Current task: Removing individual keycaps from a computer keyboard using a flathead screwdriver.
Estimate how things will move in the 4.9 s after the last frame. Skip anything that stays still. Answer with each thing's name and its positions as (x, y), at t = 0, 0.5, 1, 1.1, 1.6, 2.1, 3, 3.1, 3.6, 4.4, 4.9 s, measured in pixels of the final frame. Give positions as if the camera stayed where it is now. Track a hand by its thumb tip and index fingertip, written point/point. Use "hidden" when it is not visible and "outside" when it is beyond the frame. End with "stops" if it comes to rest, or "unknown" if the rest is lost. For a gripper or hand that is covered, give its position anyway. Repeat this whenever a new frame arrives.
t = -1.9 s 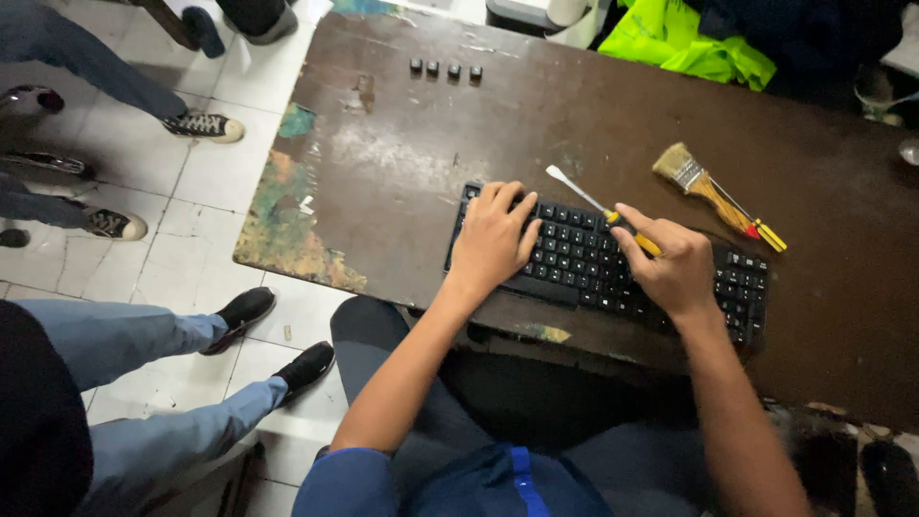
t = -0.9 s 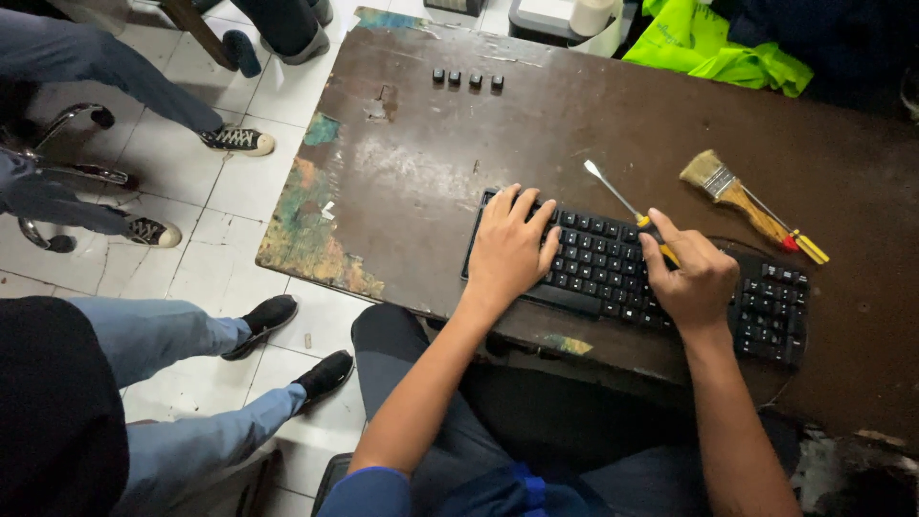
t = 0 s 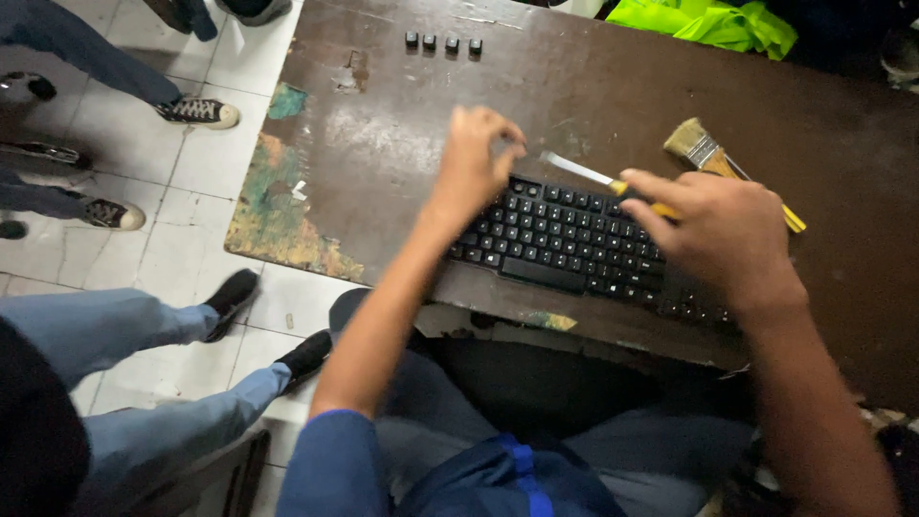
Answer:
flathead screwdriver with yellow and black handle: (615, 185) (640, 188) stops
black keycap: (475, 46) (475, 46) (475, 46) (475, 46) (481, 37) (481, 24) (482, 42) (482, 46) (483, 42) hidden hidden
black keycap: (520, 149) (499, 52) stops
left hand: (520, 150)/(522, 145) (493, 53)/(498, 46) (500, 57)/(498, 51) (501, 49)/(503, 47) (454, 49)/(479, 37) (448, 21)/(464, 29) (456, 38)/(485, 43) (460, 35)/(483, 44) (459, 61)/(484, 46) (459, 47)/(467, 44) (482, 62)/(493, 55)
right hand: (631, 206)/(632, 175) (644, 205)/(654, 178) stops

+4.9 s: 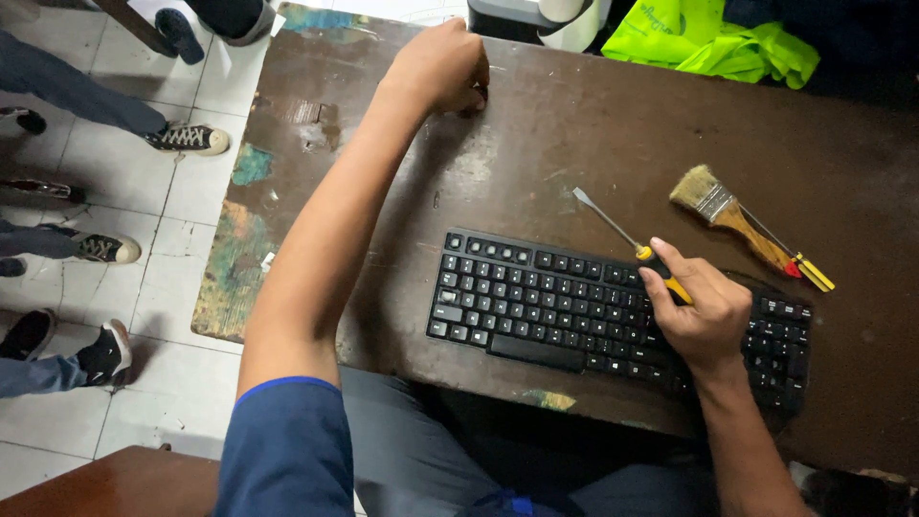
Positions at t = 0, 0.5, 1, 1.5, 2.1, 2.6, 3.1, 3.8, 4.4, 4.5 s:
flathead screwdriver with yellow and black handle: (640, 250) (646, 249) (631, 286) (613, 279) (678, 239) (671, 242) (669, 243) (644, 301) (591, 301) (615, 309)
black keycap: hidden hidden hidden hidden (521, 198) (515, 103) (525, 98) stops
left hand: (462, 103)/(474, 94) (519, 148)/(523, 114) (549, 274)/(548, 250) (543, 256)/(541, 253) (532, 201)/(527, 172) (506, 109)/(516, 95) (505, 73)/(511, 75) (559, 271)/(564, 243) (558, 269)/(555, 259) (559, 270)/(554, 259)
right hand: (647, 266)/(657, 240) (654, 264)/(662, 239) (652, 307)/(649, 274) (620, 308)/(629, 273) (683, 256)/(695, 231) (675, 263)/(689, 233) (671, 262)/(685, 233) (664, 316)/(661, 289) (605, 332)/(596, 302) (629, 336)/(616, 298)

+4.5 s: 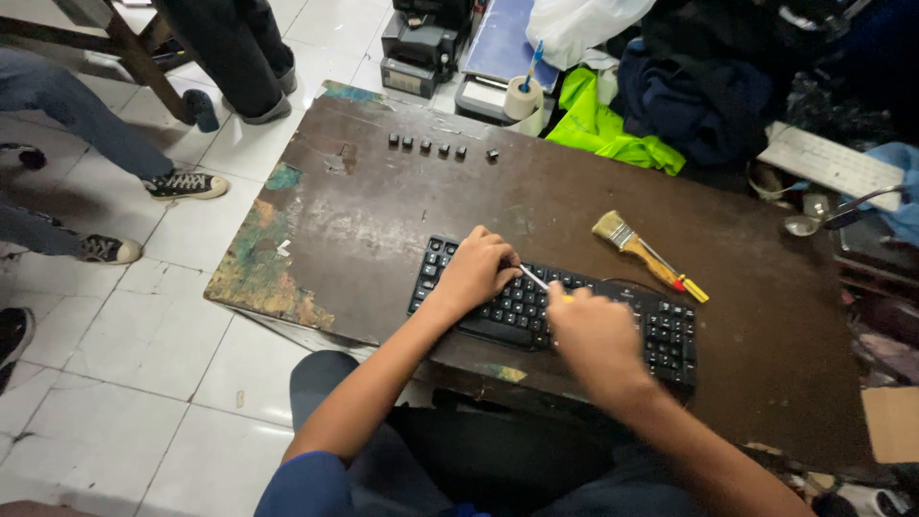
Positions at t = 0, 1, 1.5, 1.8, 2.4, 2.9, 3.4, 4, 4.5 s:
flathead screwdriver with yellow and black handle: (557, 293) (627, 269) stops
black keycap: hidden hidden hidden (510, 259) (509, 228) (511, 222) (505, 160) stops
left hand: (516, 274)/(513, 266) (474, 155)/(481, 154) (487, 160)/(507, 147) (506, 275)/(507, 267) (507, 228)/(505, 226) (507, 234)/(512, 222) (501, 172)/(507, 159) stops
right hand: (567, 312)/(558, 286) (631, 292)/(636, 270) stops

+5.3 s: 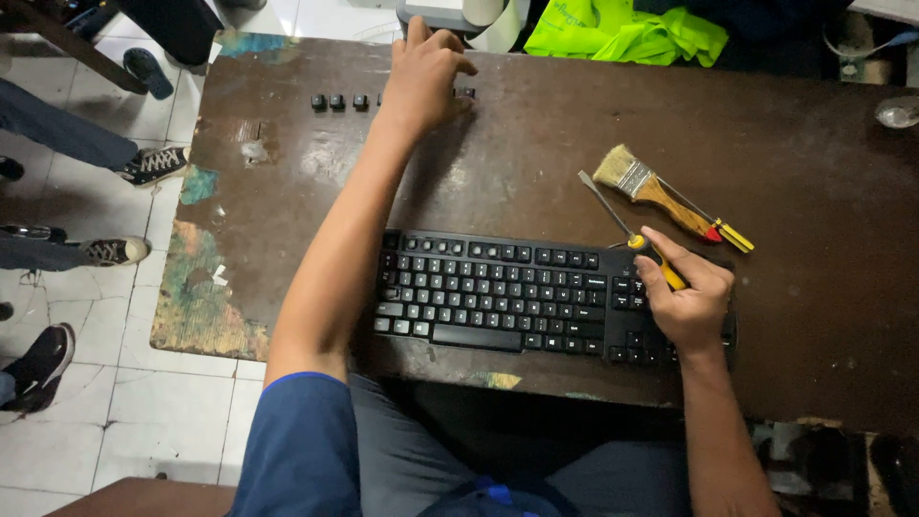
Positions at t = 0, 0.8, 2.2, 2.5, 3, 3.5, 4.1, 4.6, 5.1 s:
flathead screwdriver with yellow and black handle: (633, 240) (571, 295) (574, 290) (562, 315) (562, 315) (567, 292) (562, 301) stops
black keycap: hidden hidden (517, 215) (533, 245) (544, 225) (506, 113) (491, 97) stops
left hand: (471, 106)/(475, 71) (514, 262)/(507, 244) (521, 210)/(524, 195) (536, 246)/(541, 196) (549, 332)/(531, 277) (547, 307)/(545, 288) stops
right hand: (643, 257)/(649, 231) (584, 304)/(589, 279) (589, 299)/(590, 272) (557, 257)/(550, 218) (554, 228)/(551, 211) (511, 117)/(511, 102) (494, 102)/(494, 85) stops

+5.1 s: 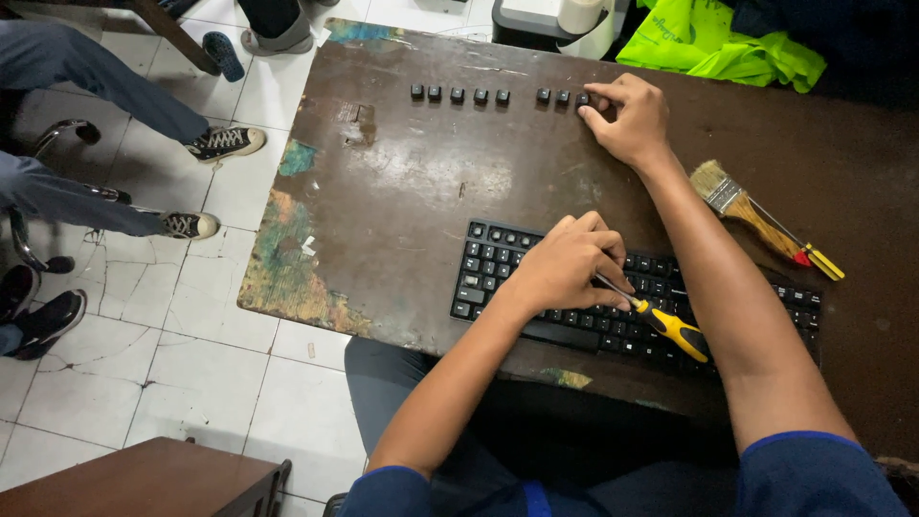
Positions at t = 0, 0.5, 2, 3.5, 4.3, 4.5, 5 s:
flathead screwdriver with yellow and black handle: (640, 306) (644, 290) (688, 282) (653, 290) stops
black keycap: hidden hidden hidden (655, 222) (600, 103) stops
left hand: (627, 310)/(631, 290) (632, 295)/(625, 281) (601, 249)/(605, 244) (609, 264)/(619, 250) (613, 272)/(614, 258) stops
right hand: (583, 107)/(584, 89) (654, 230)/(646, 200) (720, 313)/(714, 282) (658, 232)/(654, 212) (600, 111)/(600, 96) (602, 110)/(600, 95) (608, 113)/(616, 81)

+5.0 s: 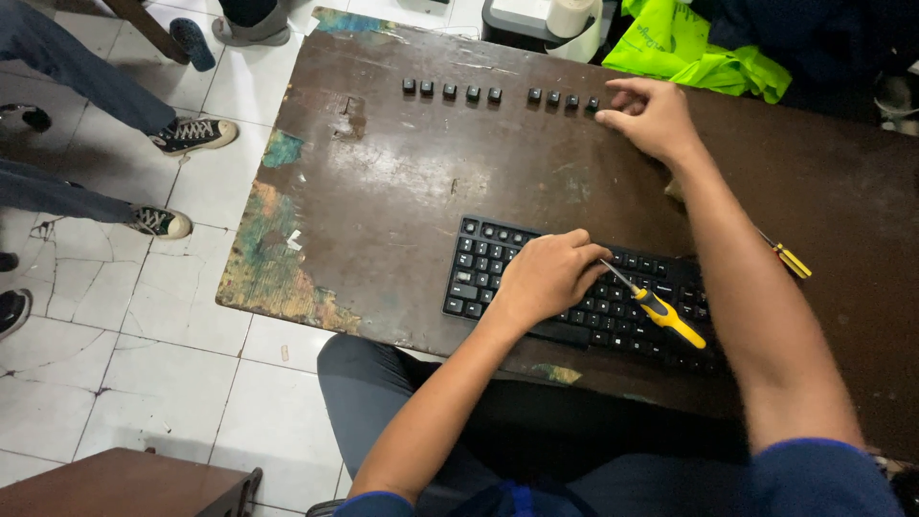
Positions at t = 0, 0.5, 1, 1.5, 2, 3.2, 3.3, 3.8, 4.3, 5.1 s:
flathead screwdriver with yellow and black handle: (640, 293) (644, 285) (683, 295) (669, 290) (666, 297) (643, 287) (649, 283) (650, 296) stops
left hand: (606, 268)/(607, 255) (608, 264)/(613, 227) (611, 271)/(607, 256) (611, 270)/(612, 246) (617, 261)/(611, 253) (631, 277)/(632, 244) (645, 282)/(638, 247) (649, 299)/(643, 283) (649, 298)/(640, 284) (617, 257)/(643, 251)
right hand: (598, 117)/(605, 85) (643, 300)/(642, 275) (695, 317)/(682, 304) (698, 313)/(700, 310) (678, 320)/(681, 318) (629, 289)/(633, 278) (641, 282)/(641, 267) (604, 128)/(615, 113) (611, 128)/(619, 109) (649, 173)/(653, 143)

